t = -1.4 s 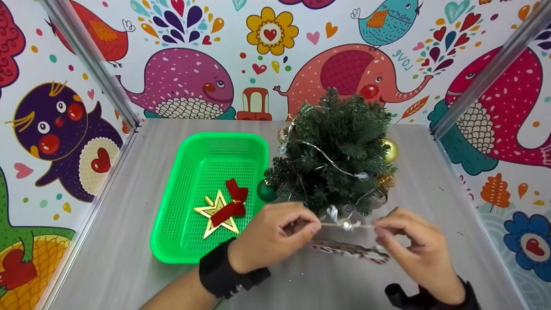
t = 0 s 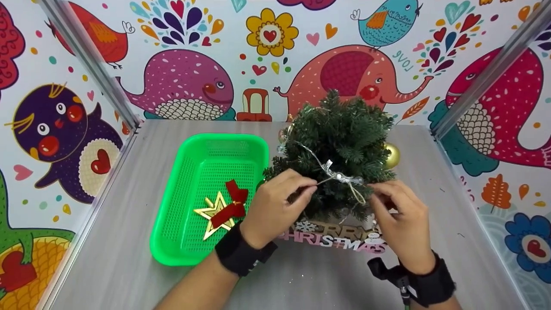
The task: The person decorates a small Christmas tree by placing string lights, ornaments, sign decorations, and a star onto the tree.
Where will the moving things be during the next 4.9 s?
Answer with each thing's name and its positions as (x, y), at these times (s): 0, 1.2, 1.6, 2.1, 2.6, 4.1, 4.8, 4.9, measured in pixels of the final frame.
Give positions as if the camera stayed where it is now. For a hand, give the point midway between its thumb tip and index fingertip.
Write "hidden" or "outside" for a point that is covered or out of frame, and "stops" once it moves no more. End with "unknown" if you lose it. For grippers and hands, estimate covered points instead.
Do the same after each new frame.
Merry Christmas hanging sign: (331, 239) (325, 238) (323, 235) (324, 234) (326, 225) stops
red ribbon bow: (233, 204) (233, 204) (233, 204) (233, 204) (233, 204) (239, 205) (236, 184) (239, 184)
left hand: (314, 191) (316, 189) (313, 190) (313, 199) (285, 189) (243, 203) (235, 188) (237, 189)
right hand: (369, 196) (359, 208) (366, 203) (369, 208) (376, 219) (336, 272) (335, 268) (334, 265)

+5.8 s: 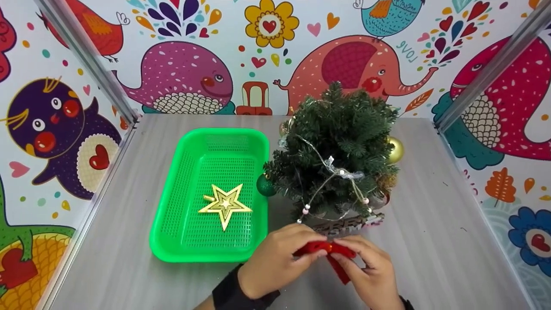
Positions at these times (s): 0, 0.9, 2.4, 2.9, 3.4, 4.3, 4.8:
red ribbon bow: (331, 252) (352, 201) (340, 201) stops
left hand: (326, 250) (333, 197) (322, 196) (294, 190) (227, 163) (226, 208) (230, 205)
right hand: (334, 252) (364, 204) (359, 203) (366, 206) (380, 219) (377, 232) (373, 236)

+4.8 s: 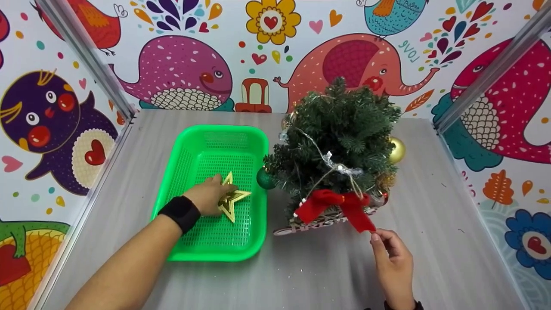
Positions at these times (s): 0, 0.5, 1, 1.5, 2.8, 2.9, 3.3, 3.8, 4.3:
gold star tree topper: (230, 197) (231, 187) (302, 248) (350, 246) (396, 43) (395, 47) (393, 64) (387, 77) (388, 75)
left hand: (228, 203) (235, 194) (303, 240) (324, 230) (351, 54) (351, 57) (350, 70) (349, 83) (350, 86)
right hand: (372, 237) (356, 253) (335, 267) (350, 254) (406, 50) (404, 52) (399, 70) (396, 82) (395, 80)

